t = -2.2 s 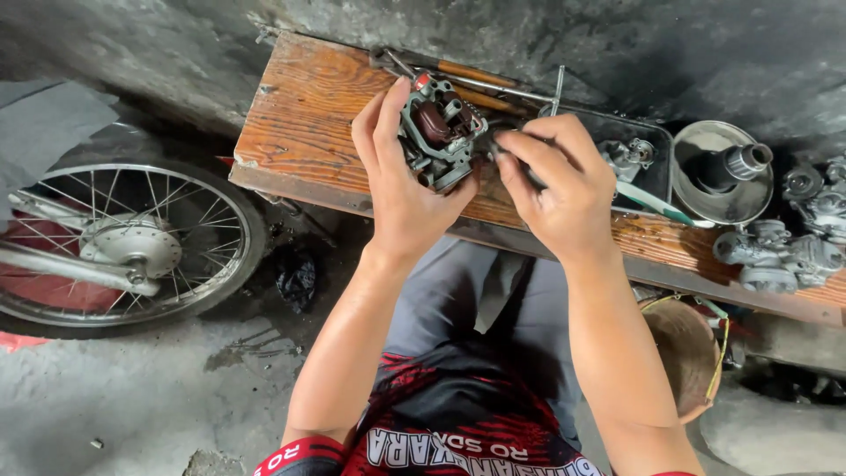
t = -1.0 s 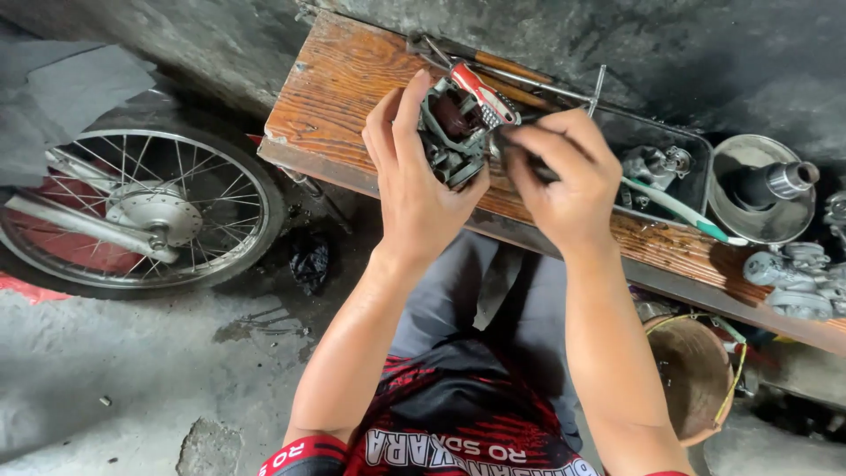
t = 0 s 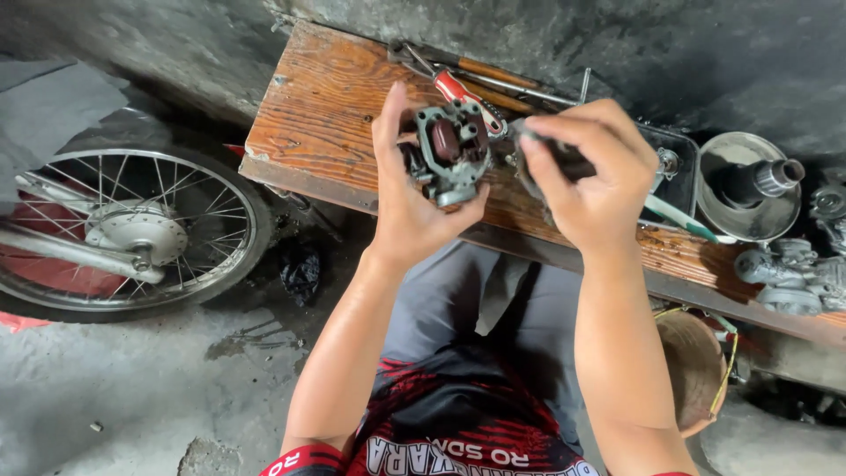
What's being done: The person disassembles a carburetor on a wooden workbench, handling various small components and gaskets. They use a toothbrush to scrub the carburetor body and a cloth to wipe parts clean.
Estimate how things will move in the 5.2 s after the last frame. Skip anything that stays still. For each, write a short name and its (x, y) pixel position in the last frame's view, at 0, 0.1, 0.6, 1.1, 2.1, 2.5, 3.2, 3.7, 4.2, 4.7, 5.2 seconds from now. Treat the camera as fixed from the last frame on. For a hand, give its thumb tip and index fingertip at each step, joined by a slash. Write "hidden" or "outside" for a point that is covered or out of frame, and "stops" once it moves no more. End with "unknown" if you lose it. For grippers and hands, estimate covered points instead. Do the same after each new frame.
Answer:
gray carburetor body with dark red float: (449, 149) (450, 154) (441, 166) (397, 122) (419, 122) (422, 122) (435, 124) (433, 116) stops
gray cloth rag: (545, 159) (549, 147) (496, 116) (459, 9) (462, 79) stops
small thin brass pilot jet: hidden hidden hidden hidden hidden hidden hidden hidden hidden (588, 188) (551, 120)
left hand: (476, 189)/(398, 94) (475, 196)/(394, 92) (460, 210)/(402, 99) (439, 158)/(370, 84) (458, 158)/(393, 88) (459, 158)/(395, 92) (466, 161)/(404, 92) (540, 190)/(552, 175) (523, 176)/(524, 175) (578, 188)/(578, 181) (529, 137)/(532, 134)
right hand: (523, 141)/(531, 126) (531, 122)/(543, 106) (470, 115)/(458, 99) (454, 35)/outside (734, 242)/(751, 225) (721, 236)/(738, 223) (718, 236)/(726, 228) (719, 239)/(732, 231) (725, 241)/(737, 232) (594, 203)/(601, 186) (569, 152)/(567, 117)

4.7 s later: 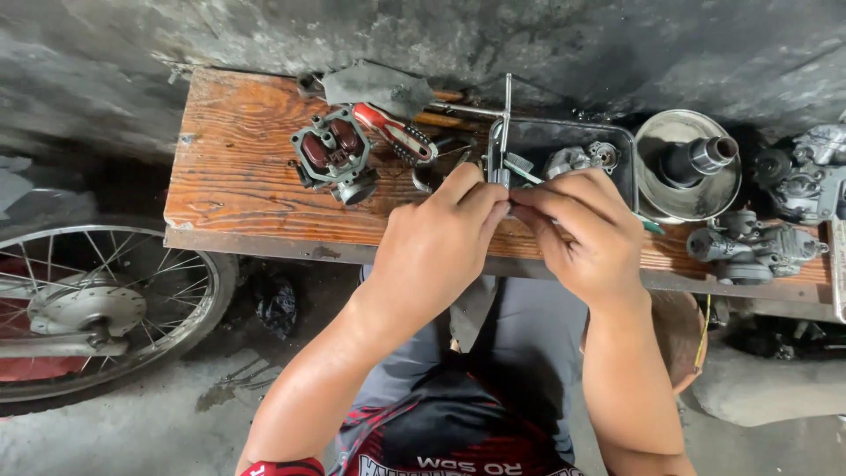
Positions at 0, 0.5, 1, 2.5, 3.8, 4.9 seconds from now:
gray carburetor body with dark red float: (333, 152) (333, 152) (333, 152) (333, 152) (336, 149) (449, 182)
small thin brass pilot jet: (510, 201) (456, 138) (354, 67) (326, 33) (315, 113) (475, 151)
left hand: (498, 205)/(497, 197) (433, 164)/(436, 159) (325, 86)/(325, 83) (312, 39)/(315, 41) (379, 178)/(314, 112) (466, 184)/(459, 132)
right hand: (522, 212)/(522, 197) (483, 167)/(469, 135) (394, 63)/(387, 54) (342, 54)/(326, 16) (334, 118)/(315, 104) (488, 141)/(491, 154)

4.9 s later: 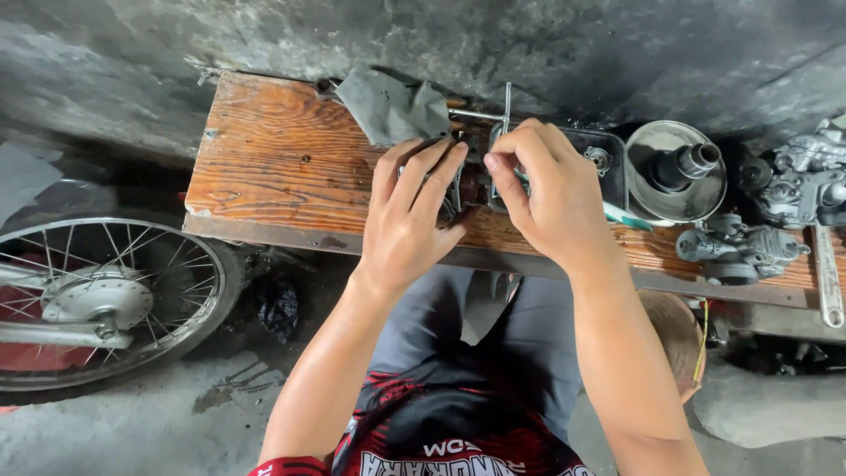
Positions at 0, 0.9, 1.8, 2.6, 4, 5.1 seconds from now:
gray carburetor body with dark red float: (457, 188) (464, 188) (482, 185) (489, 188) (490, 183) (353, 168)
left hand: (473, 193)/(468, 141) (472, 195)/(474, 144) (475, 202)/(494, 143) (482, 202)/(510, 142) (498, 202)/(509, 137) (388, 188)/(331, 140)
right hand: (494, 151)/(497, 162) (494, 155)/(493, 164) (513, 151)/(509, 165) (527, 151)/(523, 169) (544, 152)/(527, 165) (554, 154)/(545, 152)

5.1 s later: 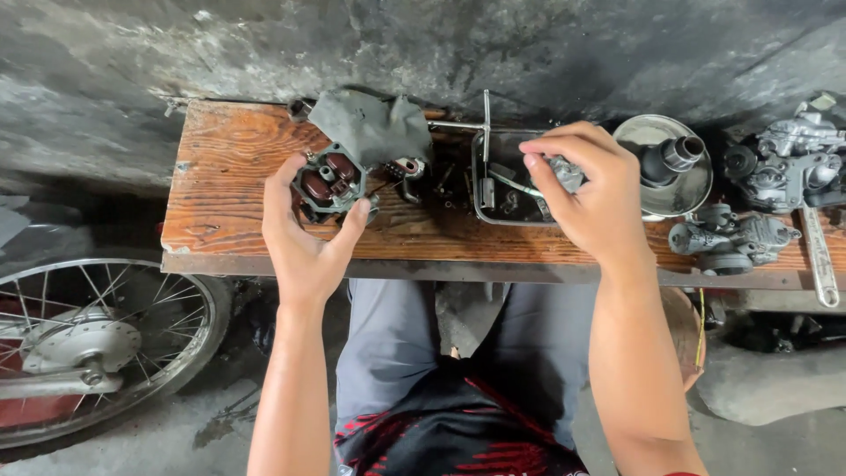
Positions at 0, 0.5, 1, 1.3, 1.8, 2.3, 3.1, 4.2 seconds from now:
gray cloth rag: (371, 127) (371, 127) (371, 127) (371, 127) (371, 127) (371, 127) (353, 102) (510, 163)
long brass jet tube: hidden hidden hidden hidden (478, 172) (463, 152) (372, 112) (537, 145)
left hand: (365, 201)/(303, 157) (462, 203)/(454, 180) (461, 202)/(466, 177) (469, 198)/(469, 165) (467, 176)/(468, 170) (436, 137)/(429, 125) (331, 98)/(322, 72) (521, 124)/(525, 116)
right hand: (528, 153)/(519, 151) (560, 158)/(555, 150) (572, 170)/(564, 167) (576, 172)/(568, 168) (550, 173)/(542, 166) (472, 166)/(469, 156) (396, 125)/(390, 107) (551, 128)/(547, 127)

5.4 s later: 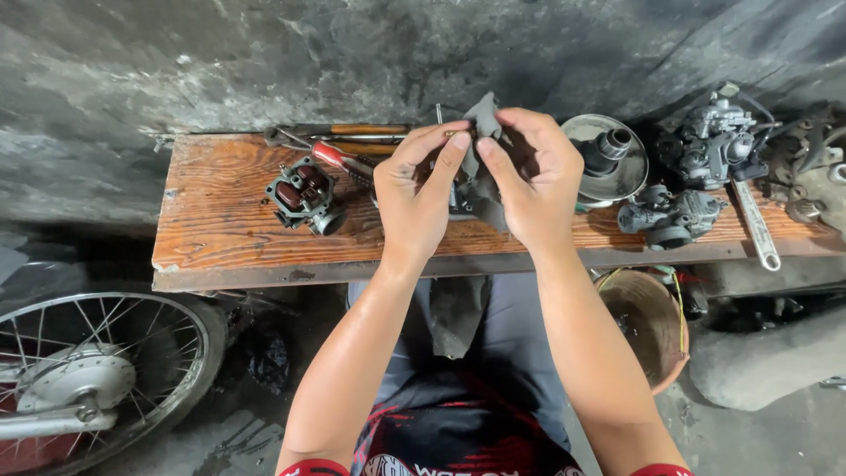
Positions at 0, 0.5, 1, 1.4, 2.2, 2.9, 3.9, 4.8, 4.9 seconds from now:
gray cloth rag: (489, 152) (466, 160) (458, 164) (473, 174) (512, 165) (497, 160) (404, 162) (467, 158) (467, 155)
long brass jet tube: (456, 134) (430, 135) (434, 140) (412, 140) (492, 156) (479, 155) (429, 137) (493, 151) (493, 147)
left hand: (458, 137)/(463, 127) (436, 138)/(442, 129) (434, 148)/(439, 137) (396, 135)/(415, 134) (490, 166)/(491, 135) (478, 170)/(460, 146) (426, 156)/(420, 148) (467, 161)/(464, 156) (467, 154)/(465, 145)
right hand: (479, 139)/(489, 117) (458, 147)/(468, 157) (454, 147)/(444, 134) (482, 124)/(472, 106) (499, 146)/(508, 125) (512, 124)/(494, 110) (437, 143)/(429, 136) (496, 145)/(494, 147) (499, 144)/(496, 146)

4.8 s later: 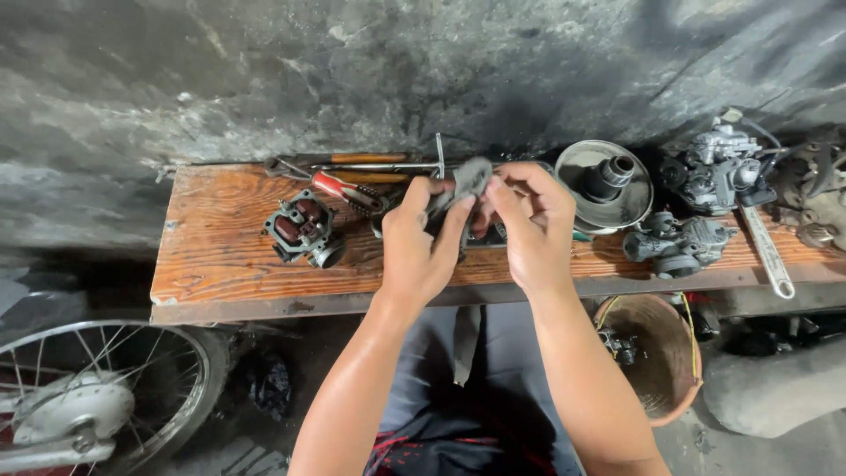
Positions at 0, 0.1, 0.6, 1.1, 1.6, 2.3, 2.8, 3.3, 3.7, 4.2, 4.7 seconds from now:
gray carburetor body with dark red float: (303, 227) (303, 227) (303, 227) (303, 227) (294, 236) (397, 212) (413, 163) (431, 193) (449, 204) (432, 208) (409, 220)
gray cloth rag: (465, 185) (465, 183) (325, 116) (312, 164) stops
long brass jet tube: (490, 181) (490, 177) (442, 187) (351, 194) (334, 221) (442, 202) (459, 149) (483, 175) hidden hidden hidden
left hand: (464, 193)/(461, 188) (464, 188)/(462, 177) (308, 132)/(314, 110) (257, 156)/(262, 137) (337, 256)/(274, 217) (418, 232)/(390, 172) (428, 194)/(424, 109) (437, 218)/(432, 149) (452, 223)/(452, 158) (435, 230)/(432, 165) (416, 244)/(404, 178)
right hand: (494, 176)/(492, 177) (497, 174)/(494, 176) (450, 166)/(446, 167) (364, 208)/(358, 186) (347, 227)/(350, 214) (457, 206)/(460, 194) (470, 155)/(475, 147) (485, 180)/(481, 169) (505, 176)/(493, 202) (482, 189)/(477, 206) (452, 187)/(463, 222)

